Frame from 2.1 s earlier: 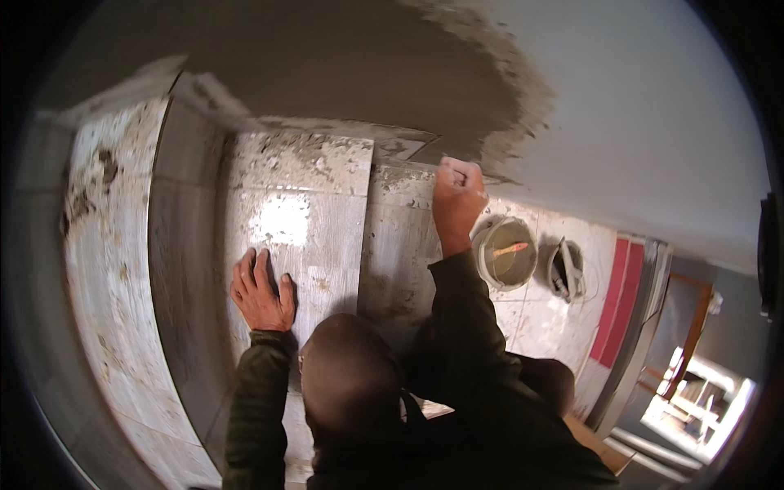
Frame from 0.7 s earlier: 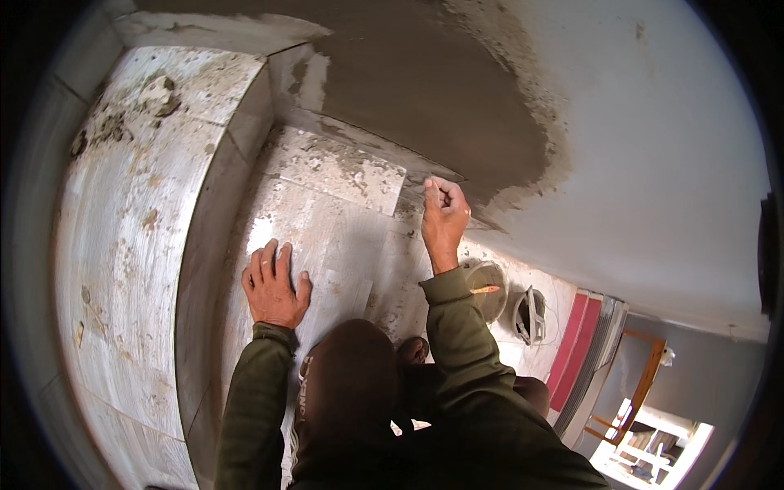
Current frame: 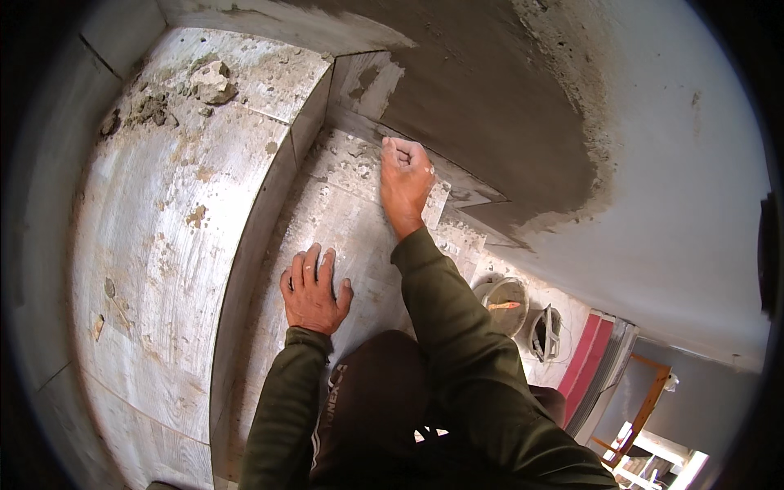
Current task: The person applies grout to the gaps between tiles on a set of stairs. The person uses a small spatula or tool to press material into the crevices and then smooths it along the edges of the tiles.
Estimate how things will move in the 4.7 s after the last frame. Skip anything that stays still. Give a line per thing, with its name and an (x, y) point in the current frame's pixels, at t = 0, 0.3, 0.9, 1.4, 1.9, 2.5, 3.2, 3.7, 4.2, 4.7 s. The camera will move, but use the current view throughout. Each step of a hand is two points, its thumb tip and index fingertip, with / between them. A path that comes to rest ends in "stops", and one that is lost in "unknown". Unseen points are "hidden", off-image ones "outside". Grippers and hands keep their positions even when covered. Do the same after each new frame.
small thin metal spatula blade: (385, 137) (380, 134) (379, 130) (391, 136) (403, 141) (419, 150) (435, 160) (447, 169) (457, 174) (465, 179)
right hand: (390, 141)/(390, 147) (383, 138)/(385, 146) (381, 136)/(384, 146) (391, 141)/(396, 153) (401, 148)/(408, 159) (418, 156)/(423, 169) (433, 165)/(438, 177) (442, 175)/(446, 187) (453, 179)/(457, 191) (462, 185)/(465, 196)

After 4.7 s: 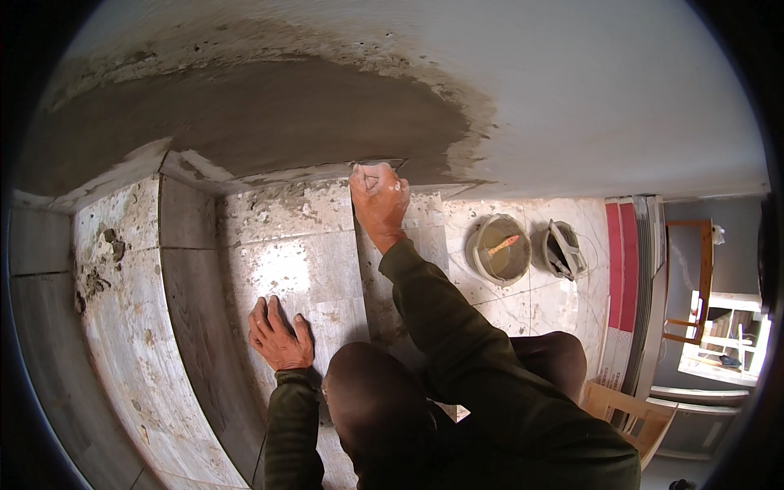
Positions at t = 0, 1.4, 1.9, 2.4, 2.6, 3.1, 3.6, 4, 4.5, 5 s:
small thin metal spatula blade: (356, 164) (389, 162) (396, 161) (407, 162) (407, 166) (377, 237) (313, 282) (297, 306) hidden hidden
left hand: (297, 318)/(272, 299) (296, 317)/(272, 298) (296, 317)/(272, 298) (297, 316)/(273, 298) (295, 316)/(269, 298) (308, 310)/(276, 294) (311, 288)/(316, 270) (243, 295)/(254, 283) (182, 285)/(177, 264) (204, 298)/(182, 289)
right hand: (356, 171)/(366, 180) (389, 168)/(397, 176) (395, 168)/(404, 173) (407, 168)/(415, 174) (409, 175)/(416, 177) (379, 237)/(383, 240) (315, 291)/(321, 287) (296, 313)/(300, 309) (275, 304)/(274, 295) (318, 248)/(311, 241)

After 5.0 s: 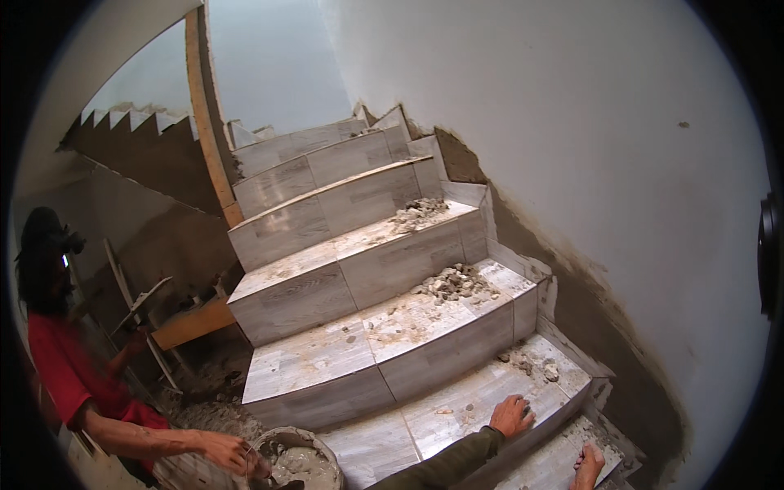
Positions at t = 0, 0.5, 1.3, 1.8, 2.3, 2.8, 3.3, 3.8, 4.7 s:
small thin metal spatula blade: hidden hidden (582, 453) (591, 425) (593, 416) stops
left hand: (532, 413)/(526, 401) (526, 408)/(525, 402) (519, 379)/(515, 365) (484, 383)/(476, 367) stops
right hand: (585, 445)/(581, 444) (589, 429)/(587, 430) (582, 452)/(578, 454) (592, 423)/(589, 426) (593, 416)/(591, 418) stops

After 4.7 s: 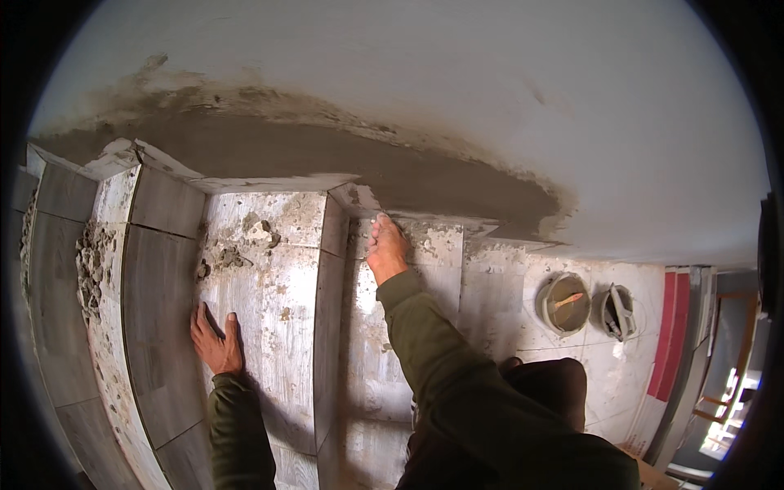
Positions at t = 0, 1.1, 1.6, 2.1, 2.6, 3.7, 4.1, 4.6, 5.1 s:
small thin metal spatula blade: (381, 212) (393, 222) (395, 223) (394, 222) (393, 221) (393, 218) stops
right hand: (381, 213)/(379, 217) (395, 221)/(394, 222) (395, 223)/(393, 223) (395, 222)/(394, 222) (396, 221)/(393, 221) (394, 217)/(393, 218) (393, 215)/(394, 217) stops

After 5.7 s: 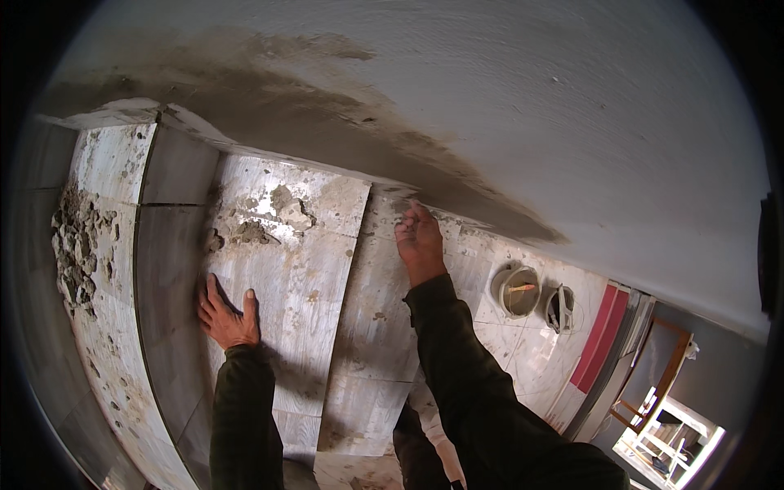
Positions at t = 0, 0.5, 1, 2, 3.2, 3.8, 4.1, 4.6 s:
small thin metal spatula blade: (412, 201) (416, 200) (421, 199) (424, 199) (428, 197) stops
right hand: (414, 200)/(416, 205) (418, 200)/(420, 203) (423, 197)/(423, 202) (428, 197)/(429, 202) (433, 196)/(430, 197) (435, 196)/(433, 197) stops

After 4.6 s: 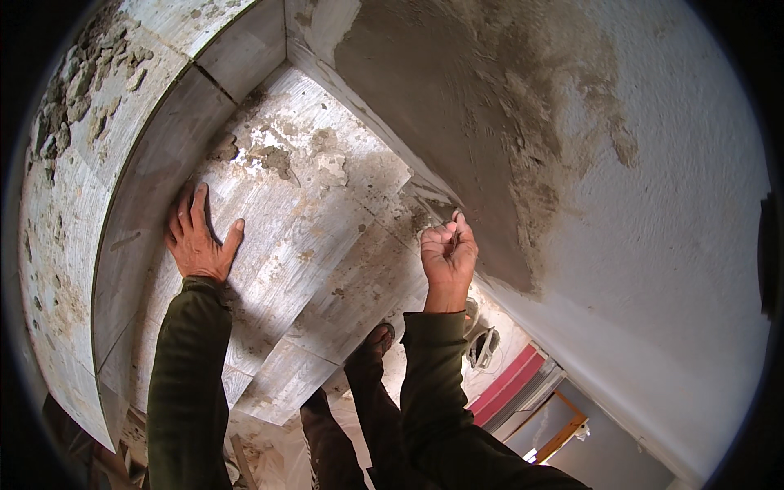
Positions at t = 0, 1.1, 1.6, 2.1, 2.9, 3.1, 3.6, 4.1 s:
small thin metal spatula blade: (457, 213) (461, 217) (437, 216) (432, 208) (431, 205) (419, 217) (415, 204) (412, 194)
left hand: (238, 223)/(201, 184) (237, 223)/(201, 185) (234, 224)/(197, 186) (230, 220)/(194, 184) (230, 218)/(194, 183) (231, 218)/(196, 183) (227, 217)/(193, 183) (218, 210)/(187, 176)
right hand: (462, 214)/(460, 214) (465, 220)/(462, 220) (442, 216)/(441, 222) (436, 210)/(434, 215) (435, 210)/(433, 215) (424, 219)/(420, 218) (418, 223)/(413, 220) (409, 199)/(404, 197)

